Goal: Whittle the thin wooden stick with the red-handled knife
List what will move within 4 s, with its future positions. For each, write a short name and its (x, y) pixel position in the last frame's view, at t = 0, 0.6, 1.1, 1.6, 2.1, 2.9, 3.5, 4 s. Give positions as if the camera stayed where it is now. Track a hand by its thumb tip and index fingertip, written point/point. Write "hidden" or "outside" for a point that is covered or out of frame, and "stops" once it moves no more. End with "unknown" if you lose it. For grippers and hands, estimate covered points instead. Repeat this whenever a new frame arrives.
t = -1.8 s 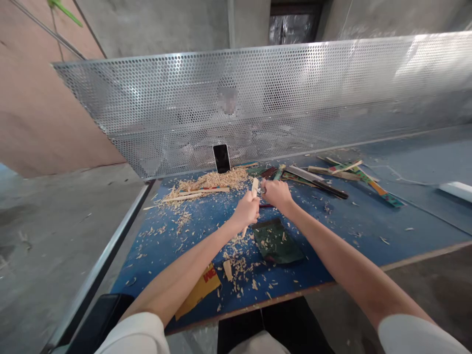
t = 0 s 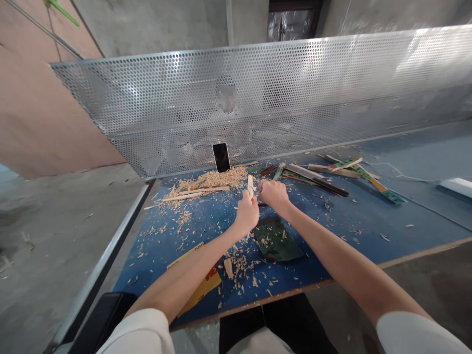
red-handled knife: (260, 189) (261, 189) (262, 189) (266, 190) (269, 187) (271, 185) (274, 182) (272, 184)
right hand: (263, 190)/(262, 190) (263, 190)/(262, 191) (262, 191)/(263, 193) (263, 193)/(265, 198) (258, 188)/(261, 191) (258, 185)/(261, 192) (264, 178)/(265, 183) (257, 186)/(259, 187)

